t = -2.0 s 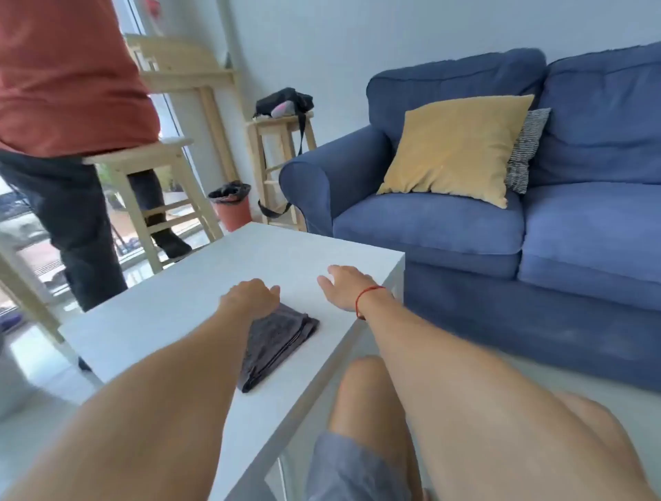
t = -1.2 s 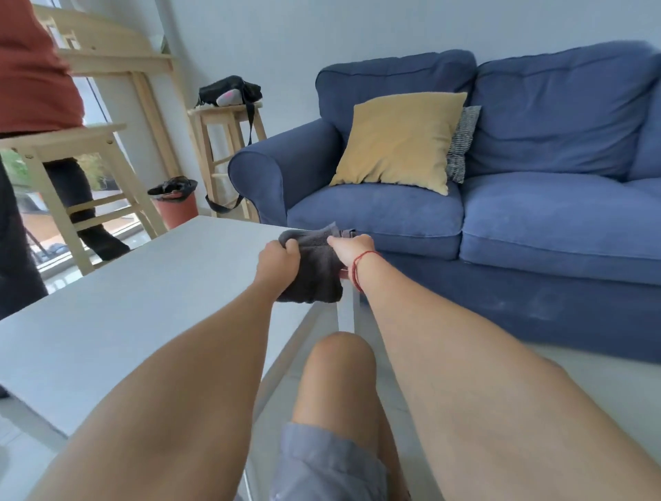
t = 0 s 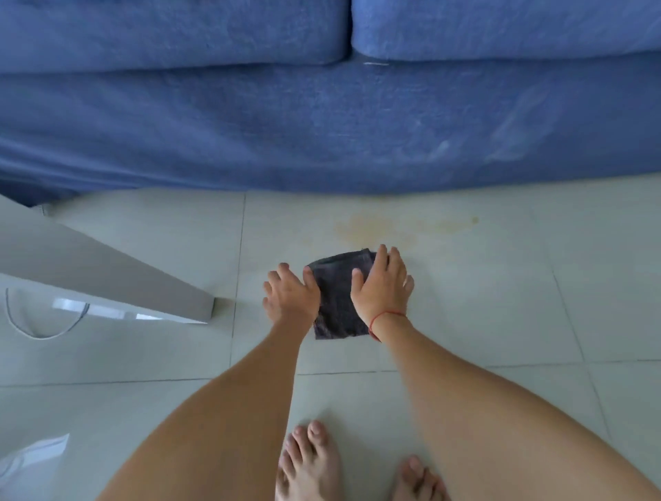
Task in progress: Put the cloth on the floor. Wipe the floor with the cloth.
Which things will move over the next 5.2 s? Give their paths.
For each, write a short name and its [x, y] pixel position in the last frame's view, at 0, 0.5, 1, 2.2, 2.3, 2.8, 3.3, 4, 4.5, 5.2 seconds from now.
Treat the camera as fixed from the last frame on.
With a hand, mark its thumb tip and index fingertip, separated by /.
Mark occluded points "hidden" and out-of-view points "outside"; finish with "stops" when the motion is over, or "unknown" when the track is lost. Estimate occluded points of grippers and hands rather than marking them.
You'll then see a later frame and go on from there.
dark grey folded cloth: [342, 293] [347, 258] [332, 273] [379, 298] [386, 285] [341, 253] [410, 251] [407, 258] [334, 241] [323, 250]
left hand: [305, 266]/[284, 266] [279, 268]/[263, 246] [274, 267]/[262, 244] [291, 256]/[281, 231] [292, 256]/[282, 232] [291, 257]/[283, 233] [294, 257]/[285, 234] [293, 257]/[285, 233] [291, 257]/[272, 234] [277, 260]/[267, 236]
right hand: [360, 268]/[383, 246] [317, 255]/[326, 232] [308, 286]/[306, 262] [357, 297]/[355, 276] [363, 276]/[365, 254] [316, 256]/[316, 236] [383, 236]/[396, 219] [385, 247]/[393, 231] [307, 249]/[306, 233] [296, 263]/[290, 243]

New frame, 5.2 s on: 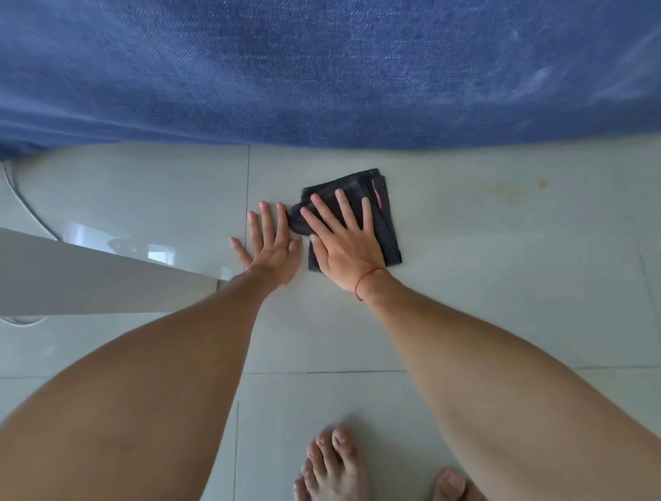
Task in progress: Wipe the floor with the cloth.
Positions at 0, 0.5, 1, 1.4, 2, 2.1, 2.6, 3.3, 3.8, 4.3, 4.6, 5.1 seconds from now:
dark grey folded cloth: [348, 221] [487, 253] [491, 218] [532, 251] [443, 231] [456, 247] [529, 221] [478, 247] [320, 246] [453, 241] [327, 260] [519, 255]
left hand: [293, 235]/[279, 203] [377, 208]/[362, 176] [388, 215]/[379, 184] [392, 215]/[383, 184] [387, 217]/[381, 183] [383, 214]/[372, 180] [369, 227]/[352, 194] [265, 249]/[250, 220] [262, 248]/[249, 219] [265, 248]/[250, 219] [265, 248]/[251, 219] [336, 228]/[324, 196]
right hand: [316, 238]/[309, 212] [463, 242]/[466, 220] [457, 200]/[470, 176] [508, 240]/[511, 220] [414, 230]/[408, 208] [431, 251]/[424, 230] [490, 203]/[507, 182] [445, 233]/[459, 208] [291, 267]/[287, 243] [409, 229]/[425, 204] [295, 281]/[293, 254] [489, 241]/[502, 220]

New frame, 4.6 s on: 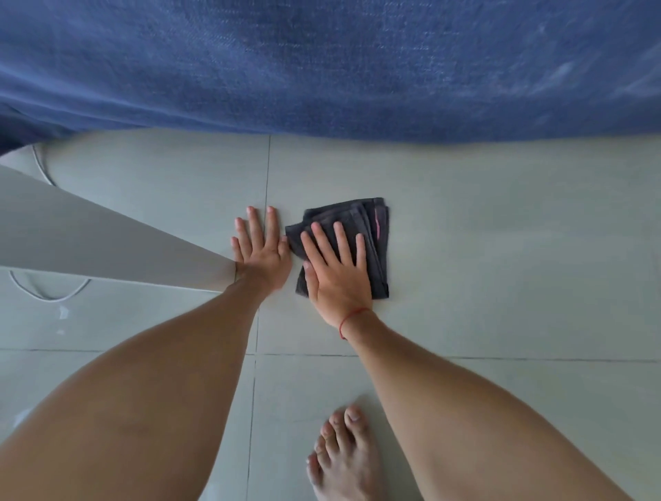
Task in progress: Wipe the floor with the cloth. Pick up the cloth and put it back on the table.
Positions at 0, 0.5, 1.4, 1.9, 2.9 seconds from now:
dark grey folded cloth: [342, 248] [530, 249] [416, 221] [417, 285] hidden
left hand: [281, 234]/[269, 206] [351, 217]/[340, 185] [408, 217]/[370, 212] [405, 279]/[375, 261] unknown
right hand: [310, 266]/[308, 240] [501, 234]/[514, 214] [435, 210]/[467, 221] [433, 282]/[443, 281] unknown

